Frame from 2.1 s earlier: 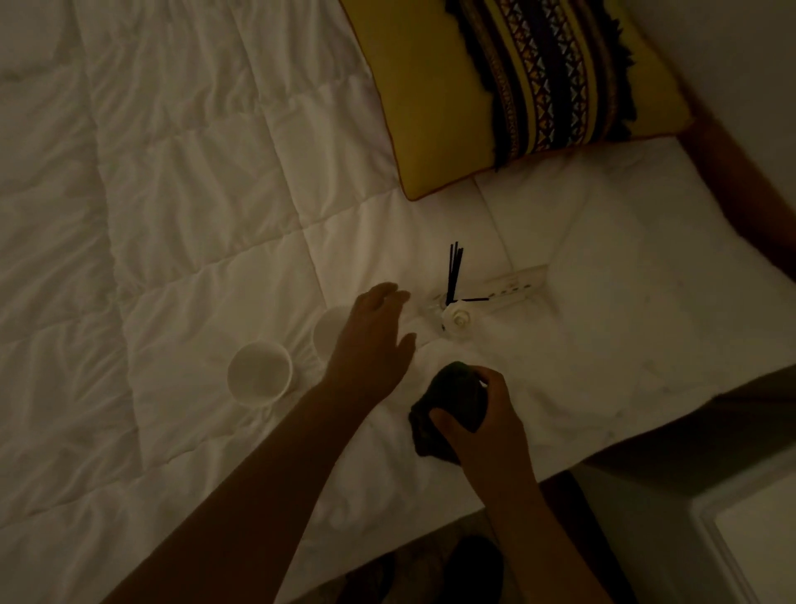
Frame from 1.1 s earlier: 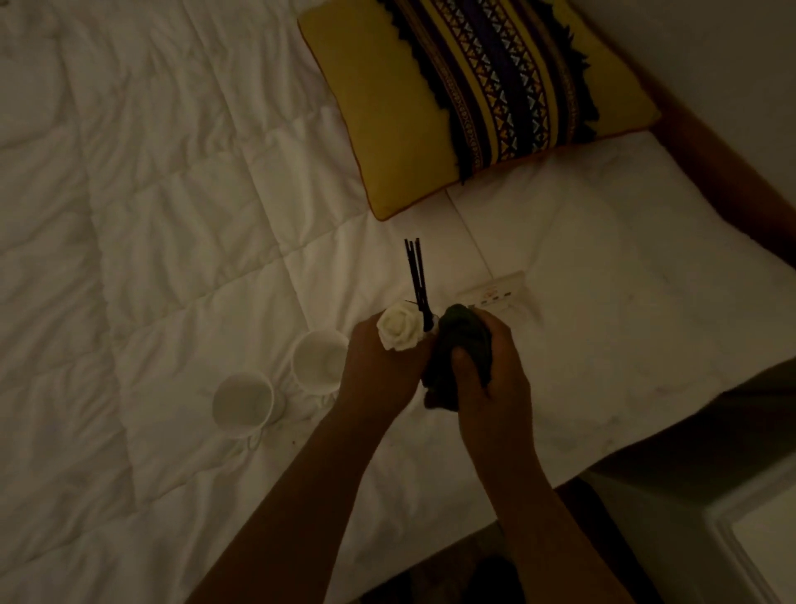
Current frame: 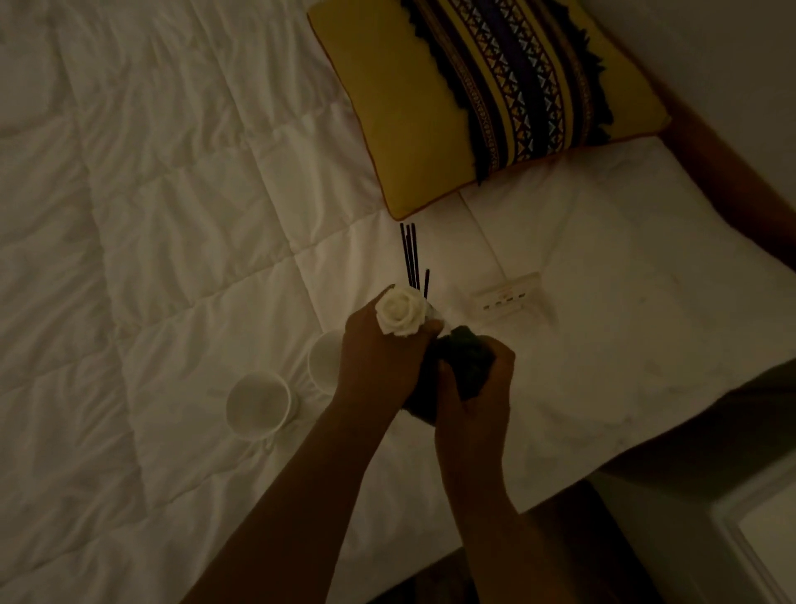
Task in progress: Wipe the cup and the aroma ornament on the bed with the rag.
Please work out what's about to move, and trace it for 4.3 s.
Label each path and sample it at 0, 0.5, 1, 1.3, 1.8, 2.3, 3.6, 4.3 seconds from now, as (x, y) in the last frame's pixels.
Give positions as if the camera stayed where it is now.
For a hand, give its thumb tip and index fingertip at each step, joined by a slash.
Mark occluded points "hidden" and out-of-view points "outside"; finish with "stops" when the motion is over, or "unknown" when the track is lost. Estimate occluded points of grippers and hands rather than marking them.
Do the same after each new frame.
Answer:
green rag: (450, 369) (452, 401) (534, 371) (574, 357) (589, 296) (579, 276) (605, 371) (594, 464)
reed diffuser with white rose: (410, 309) (413, 321) (427, 331) stops
small no-smoking sign: (504, 296) (504, 296) (504, 296) (504, 296) (521, 293) (541, 316) (518, 282) (566, 266)
left hand: (436, 315)/(427, 313) (423, 319)/(414, 323) (449, 357)/(415, 349) (488, 333)/(467, 310) (510, 306)/(508, 307) (511, 319)/(513, 318) (480, 307)/(488, 291) (461, 396)/(461, 380)
right hand: (443, 358)/(469, 338) (454, 383)/(465, 361) (523, 357)/(533, 331) (559, 342)/(566, 315) (563, 304)/(566, 268) (571, 280)/(565, 251) (584, 367)/(582, 331) (522, 424)/(503, 350)

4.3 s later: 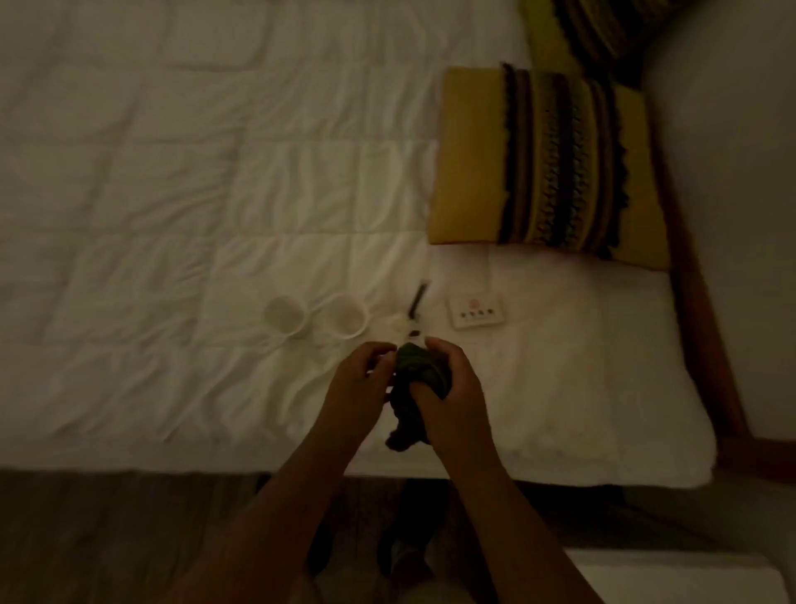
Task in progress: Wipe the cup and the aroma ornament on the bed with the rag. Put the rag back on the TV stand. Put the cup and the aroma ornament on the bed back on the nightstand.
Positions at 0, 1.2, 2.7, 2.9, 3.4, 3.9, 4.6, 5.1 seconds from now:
green rag: (414, 389) hidden outside outside outside outside hidden hidden
left hand: (390, 353)/(398, 348) outside outside outside outside outside unknown
right hand: (411, 379)/(421, 337) outside outside outside outside outside unknown

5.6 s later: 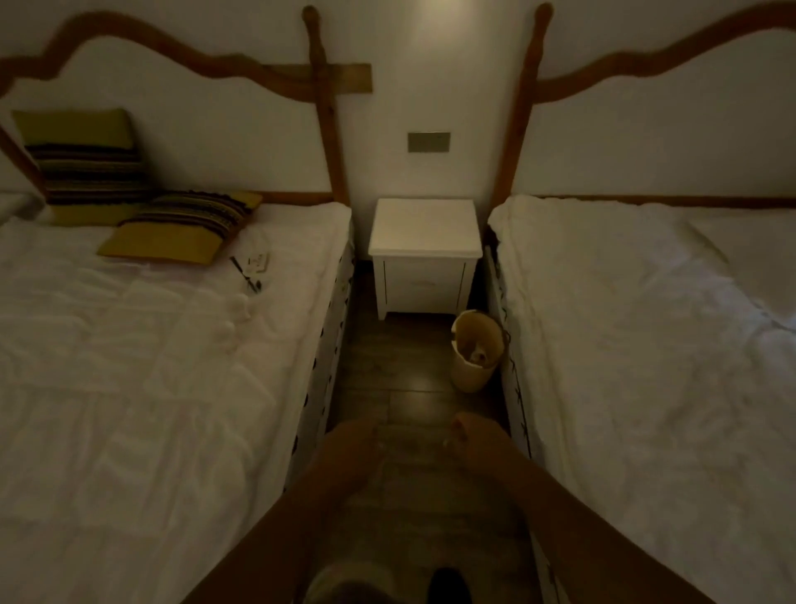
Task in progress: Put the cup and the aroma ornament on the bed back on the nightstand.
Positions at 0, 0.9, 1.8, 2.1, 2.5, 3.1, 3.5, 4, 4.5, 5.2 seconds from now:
white cup: (231, 339) (231, 339) (231, 339) (214, 340) (263, 306) (364, 217) (394, 202) (397, 197) stops
white cup: (241, 311) (241, 311) (241, 311) (241, 310) (294, 284) (394, 213) (415, 203) (417, 196) stops
left hand: (380, 440)/(377, 439) (293, 258)/(282, 263) (235, 328)/(201, 328) (224, 332)/(211, 331) (272, 297)/(263, 298) (372, 222)/(371, 217) (402, 214)/(399, 205) (400, 208)/(401, 203) (361, 226)/(358, 224) (265, 287)/(244, 296)
right hand: (445, 442)/(450, 430) (317, 246)/(313, 244) (242, 320)/(219, 306) (246, 315)/(224, 303) (292, 289)/(276, 274) (382, 214)/(390, 200) (405, 204)/(415, 191) (406, 200)/(420, 185) (373, 213)/(373, 209) (265, 258)/(255, 247)

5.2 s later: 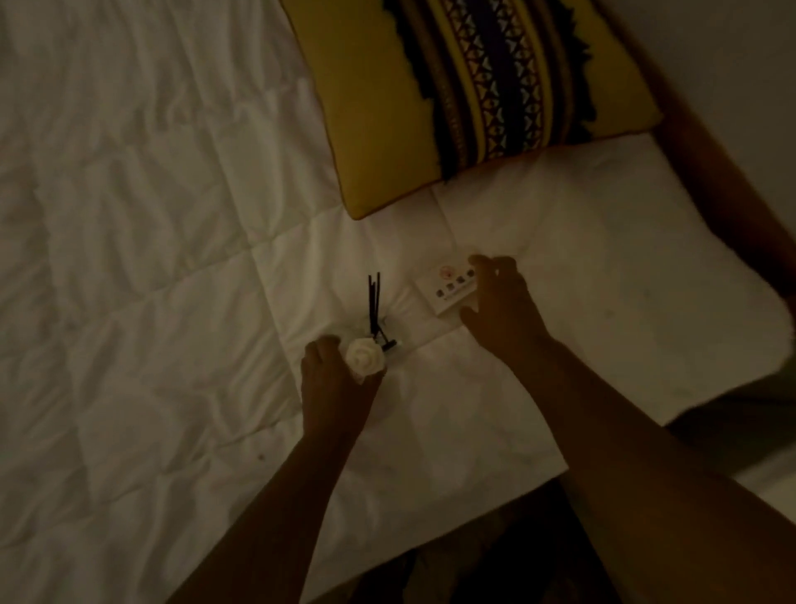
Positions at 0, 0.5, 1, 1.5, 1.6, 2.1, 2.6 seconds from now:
reed diffuser with white rose: (371, 346) (387, 329) (707, 452) outside outside outside outside
small no-smoking sign: (453, 280) (472, 321) (789, 543) outside outside outside outside
left hand: (384, 372)/(340, 344) (410, 343)/(394, 319) (723, 491)/(690, 436) outside outside outside outside
right hand: (463, 306)/(476, 256) (450, 342)/(479, 292) (744, 549)/outside outside outside outside outside

